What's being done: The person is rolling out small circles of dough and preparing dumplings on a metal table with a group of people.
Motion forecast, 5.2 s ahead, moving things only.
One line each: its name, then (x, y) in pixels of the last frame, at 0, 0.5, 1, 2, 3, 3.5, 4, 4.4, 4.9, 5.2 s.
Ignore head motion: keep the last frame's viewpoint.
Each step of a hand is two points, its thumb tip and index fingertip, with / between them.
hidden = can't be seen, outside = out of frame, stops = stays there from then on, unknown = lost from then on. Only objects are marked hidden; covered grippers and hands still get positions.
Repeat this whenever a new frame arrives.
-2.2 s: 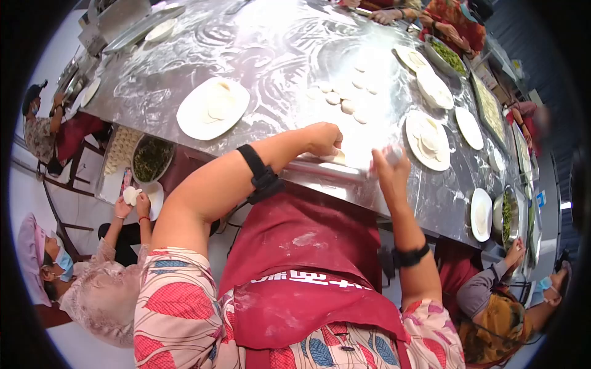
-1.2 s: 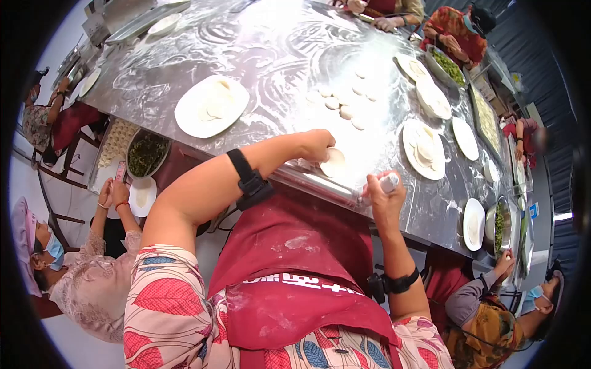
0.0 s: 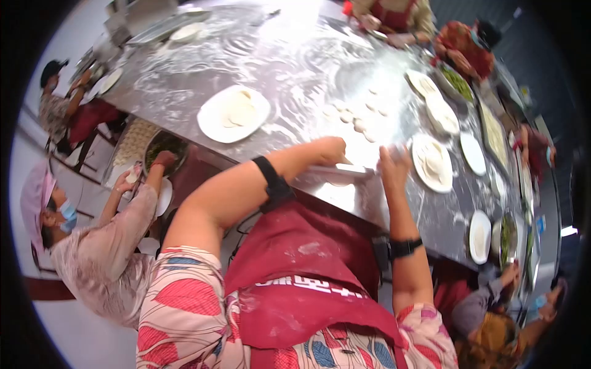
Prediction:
steel rolling pin with upright handle: (336, 172) (319, 183) (320, 184) (333, 190) (334, 190) (333, 190) (336, 180) (339, 189) (338, 183) (337, 190)
round piece of dough: (345, 164) (281, 124) (233, 112) stops
round piece of dough: (331, 111) (331, 111) (331, 111) (342, 164) (345, 176) (345, 176) (349, 172) (346, 175) stops
left hand: (341, 163)/(339, 158) (280, 114)/(282, 108) (299, 99)/(297, 97) (344, 162)/(346, 157) (344, 167)/(343, 163) (338, 167)/(340, 166) (345, 170)/(342, 168) (346, 171)/(338, 168) (343, 171)/(339, 168) (346, 169)/(345, 166)
right hand: (383, 149)/(388, 153) (382, 178)/(388, 183) (382, 181)/(388, 186) (382, 182)/(387, 187) (382, 176)/(389, 181) (382, 180)/(388, 184) (383, 166)/(390, 170) (381, 176)/(388, 180) (381, 172)/(389, 167) (382, 179)/(390, 185)

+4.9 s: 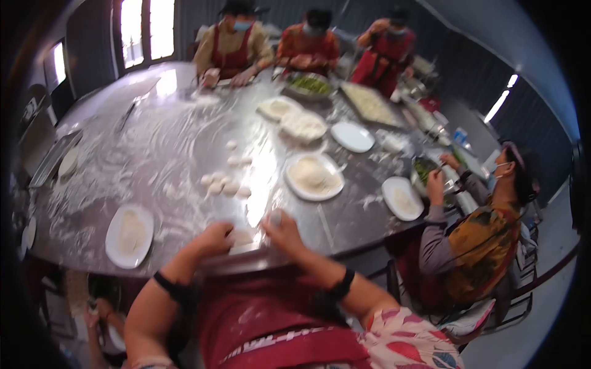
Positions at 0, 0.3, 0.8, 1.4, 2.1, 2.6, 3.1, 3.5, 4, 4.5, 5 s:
steel rolling pin with upright handle: (233, 253) (233, 261) (230, 261) (230, 266) (221, 264) (234, 259) (233, 259) (230, 257) (232, 252) (233, 251) (229, 247)
round piece of dough: (240, 238) (242, 240) (241, 238) (242, 237) (130, 236) stops
round piece of dough: (244, 192) (244, 192) (244, 192) (244, 192) (244, 192) (247, 187) (232, 238) (228, 242) (227, 243) (234, 240) (231, 235)
left hand: (234, 238)/(230, 237) (235, 236)/(233, 233) (232, 232)/(233, 231) (233, 238)/(231, 231) (185, 201)/(182, 189) (249, 190)/(250, 189) (237, 236)/(235, 233) (232, 240)/(231, 236) (228, 242)/(227, 240) (227, 241)/(227, 239) (225, 238)/(223, 235)
right hand: (261, 222)/(268, 212) (263, 229)/(272, 230) (263, 229)/(270, 228) (265, 232)/(271, 233) (265, 234)/(273, 233) (266, 235)/(275, 235) (264, 233)/(272, 233) (262, 226)/(270, 227) (259, 219)/(268, 216) (258, 215)/(267, 211) (254, 208)/(263, 201)

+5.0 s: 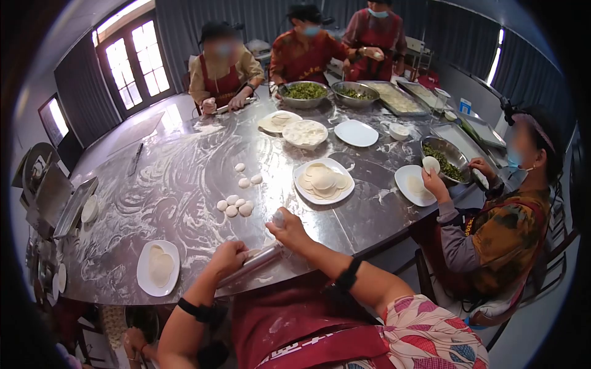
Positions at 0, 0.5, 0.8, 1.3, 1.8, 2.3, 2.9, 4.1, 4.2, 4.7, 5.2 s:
steel rolling pin with upright handle: (250, 264) (252, 260) (251, 275) (251, 275) (251, 278) (251, 273) (250, 258) (248, 277) (248, 278) (251, 275) (254, 273)
round piece of dough: (252, 253) (252, 252) (256, 261) (256, 258) (258, 256) (258, 252) (252, 246) (159, 267) stops
round piece of dough: (245, 210) (245, 210) (245, 210) (245, 210) (245, 210) (245, 210) (245, 210) (245, 210) (246, 207) (241, 210) (252, 254)
left hand: (246, 256)/(244, 254) (248, 252)/(246, 252) (252, 258)/(247, 258) (248, 256)/(247, 254) (249, 257)/(249, 255) (250, 253)/(250, 253) (248, 252)/(246, 249) (228, 217)/(230, 205) (244, 212)/(247, 205) (246, 212)/(246, 209) (256, 251)/(252, 248)
right hand: (267, 224)/(275, 216) (266, 224)/(274, 218) (275, 237)/(283, 236) (276, 239)/(282, 238) (278, 242)/(285, 242) (275, 238)/(283, 237) (260, 217)/(267, 216) (279, 245)/(286, 244) stops

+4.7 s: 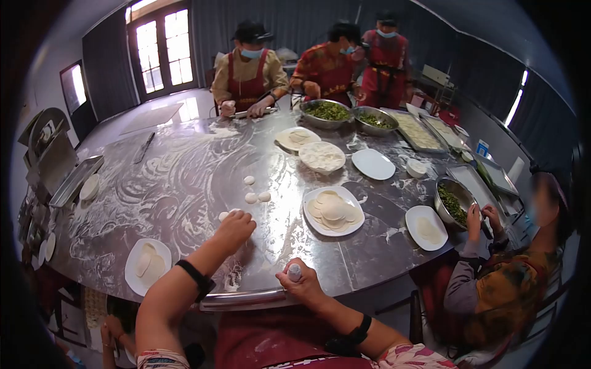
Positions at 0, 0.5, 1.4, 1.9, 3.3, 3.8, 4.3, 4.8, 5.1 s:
steel rolling pin with upright handle: (245, 299) (248, 298) (250, 286) (245, 287) (245, 284) (245, 287) (244, 288) (243, 292) (244, 296)
round piece of dough: (244, 227) (248, 275) (242, 276) (240, 276) (246, 274) stops
left hand: (249, 230)/(249, 228) (253, 273)/(249, 269) (245, 276)/(243, 272) (242, 277)/(241, 274) (247, 274)/(243, 272) (247, 275)/(246, 272) (244, 276)/(246, 272) stops
right hand: (277, 275)/(287, 274) (278, 272)/(286, 273) (270, 252)/(279, 244) (269, 249)/(278, 247) (268, 250)/(279, 250) (271, 253)/(279, 254) (270, 252)/(278, 253) (273, 258)/(281, 260) (276, 263)/(283, 263)

